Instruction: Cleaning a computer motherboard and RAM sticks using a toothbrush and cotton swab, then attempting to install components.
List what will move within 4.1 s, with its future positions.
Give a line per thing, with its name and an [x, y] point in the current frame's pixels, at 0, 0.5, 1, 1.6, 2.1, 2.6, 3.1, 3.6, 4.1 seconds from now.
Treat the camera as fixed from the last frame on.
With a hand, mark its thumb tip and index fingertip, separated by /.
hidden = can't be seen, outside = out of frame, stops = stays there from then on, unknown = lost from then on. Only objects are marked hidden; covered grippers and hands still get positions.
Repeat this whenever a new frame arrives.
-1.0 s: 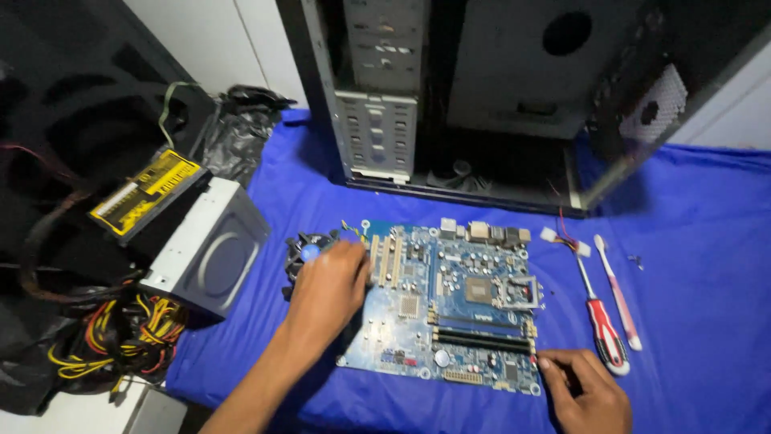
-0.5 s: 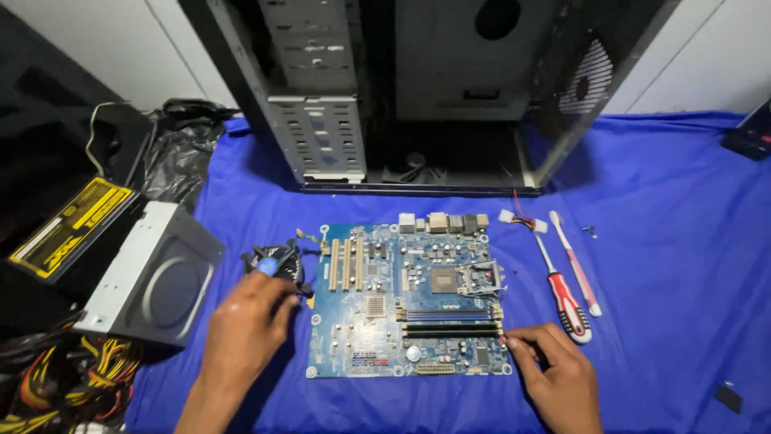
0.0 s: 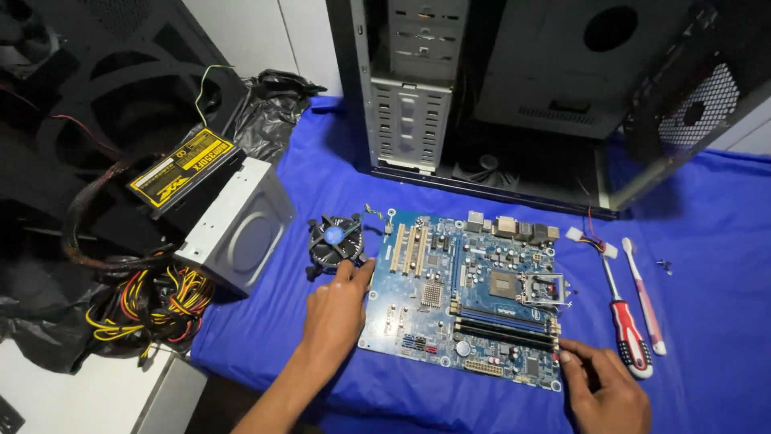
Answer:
blue computer motherboard: [465, 298] [465, 298] [465, 298] [459, 297] [482, 309] [472, 309] [466, 294] [468, 288] [468, 288]
small square CPU chip: hidden [358, 281] [439, 289] hidden hidden hidden hidden hidden [481, 257]
left hand: [354, 295]/[370, 258] [344, 291]/[338, 291] [422, 298]/[415, 294] [373, 330]/[350, 339] [368, 251]/[372, 258] [442, 194]/[440, 196] [424, 195]/[429, 198] [425, 187]/[421, 178] [478, 196]/[511, 189]
right hand: [564, 353]/[560, 341] [562, 358]/[558, 345] [558, 323]/[582, 294] [538, 287]/[555, 277] [590, 325]/[580, 333] [497, 401]/[483, 368] [473, 380]/[478, 335] [464, 392]/[465, 345] [486, 274]/[506, 253]

